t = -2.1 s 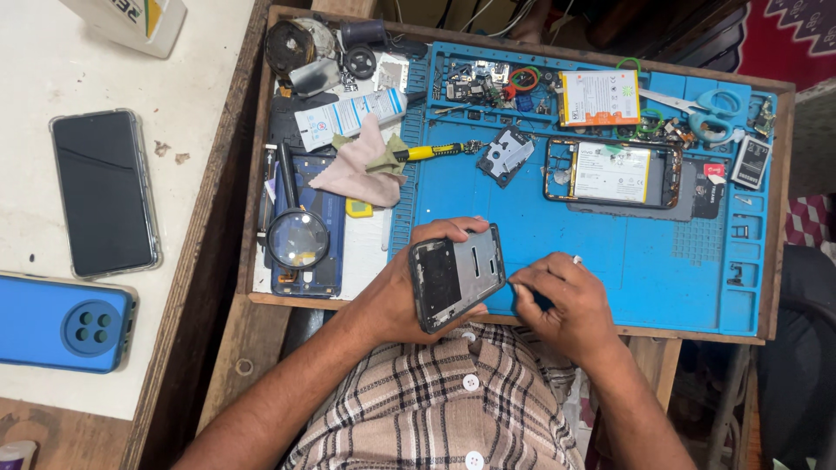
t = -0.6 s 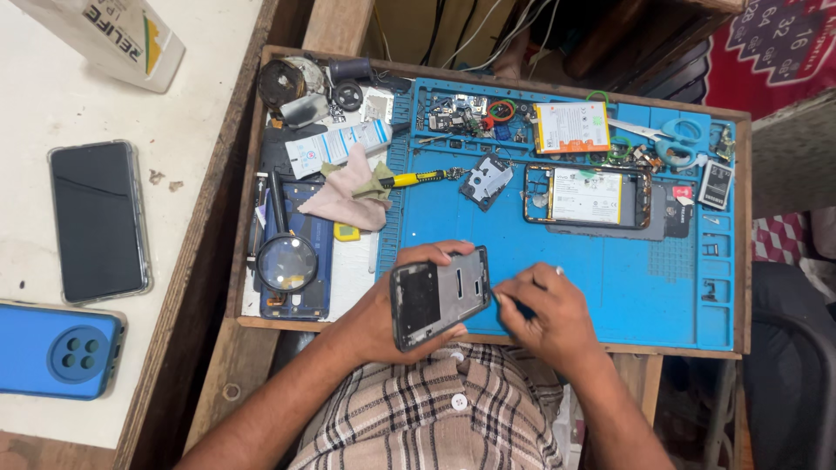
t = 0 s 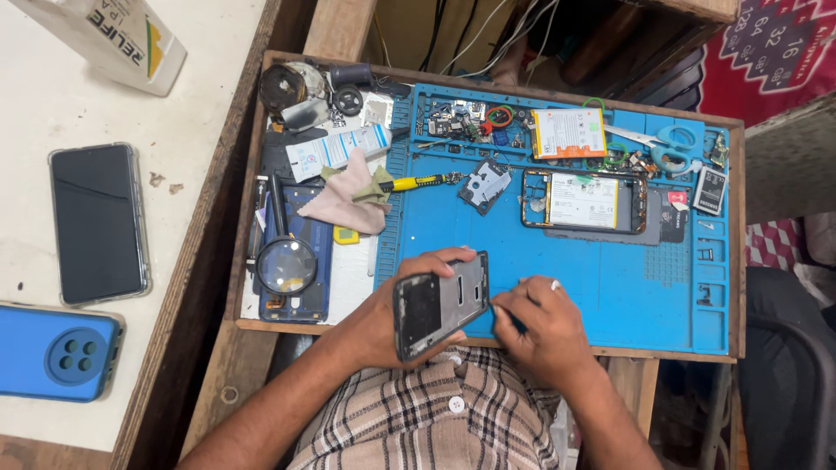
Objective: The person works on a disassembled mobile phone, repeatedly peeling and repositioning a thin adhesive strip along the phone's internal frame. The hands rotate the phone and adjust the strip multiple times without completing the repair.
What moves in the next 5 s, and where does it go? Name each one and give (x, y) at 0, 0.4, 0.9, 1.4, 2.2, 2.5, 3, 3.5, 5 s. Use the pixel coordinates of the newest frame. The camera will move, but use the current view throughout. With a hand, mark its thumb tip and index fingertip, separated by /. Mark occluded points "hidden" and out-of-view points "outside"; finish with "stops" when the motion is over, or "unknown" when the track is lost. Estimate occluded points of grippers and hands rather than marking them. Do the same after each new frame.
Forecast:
black and silver phone frame: (441, 304) (454, 332) (454, 337) (450, 334) (443, 318) (437, 302) (430, 281) (434, 271) (448, 303)
thin dark scraping tool: (508, 315) (509, 322) (508, 320) (508, 319) (507, 316) (512, 294) (522, 283) (505, 278) (489, 246)
left hand: (463, 342)/(451, 272) (467, 358)/(459, 322) (461, 357)/(459, 333) (464, 357)/(453, 324) (465, 348)/(446, 302) (463, 341)/(443, 268) (451, 329)/(455, 263) (450, 318)/(443, 232) (442, 265)/(432, 223)
right hand: (498, 312)/(497, 300) (495, 317)/(495, 312) (492, 316)/(494, 310) (495, 314)/(495, 309) (493, 307)/(495, 305) (501, 289)/(501, 283) (512, 282)/(507, 266) (495, 275)/(489, 263) (473, 245)/(472, 237)

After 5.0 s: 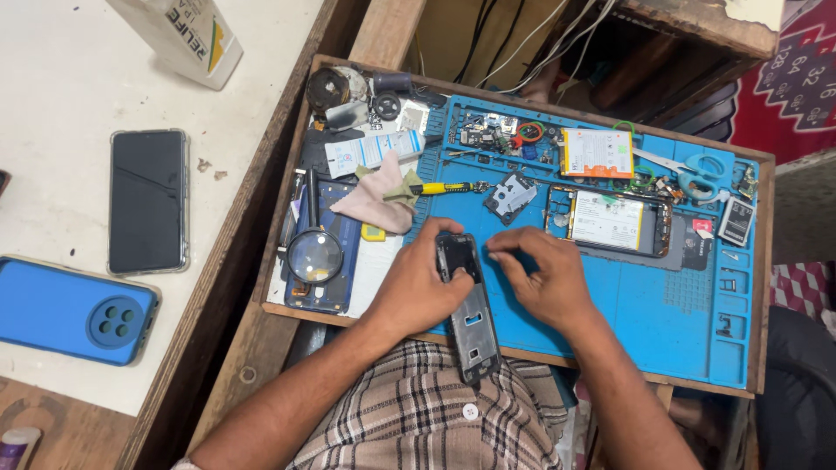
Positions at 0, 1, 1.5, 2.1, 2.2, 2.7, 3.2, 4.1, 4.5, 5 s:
thin dark scraping tool: (511, 256) (503, 329) (486, 234) (508, 353) (507, 341) (488, 234) (516, 249) (540, 278) stops
left hand: (464, 271)/(457, 229) (459, 263)/(451, 224) (458, 266)/(452, 227) (457, 261)/(451, 222) (457, 262)/(451, 224) (460, 265)/(452, 227) (455, 267)/(458, 230) (494, 279)/(494, 253) stops
right hand: (495, 254)/(495, 246) (493, 322)/(492, 317) (478, 235)/(477, 228) (498, 352)/(499, 345) (493, 334)/(496, 332) (479, 234)/(477, 227) (505, 252)/(504, 243) (528, 277)/(528, 264) stops

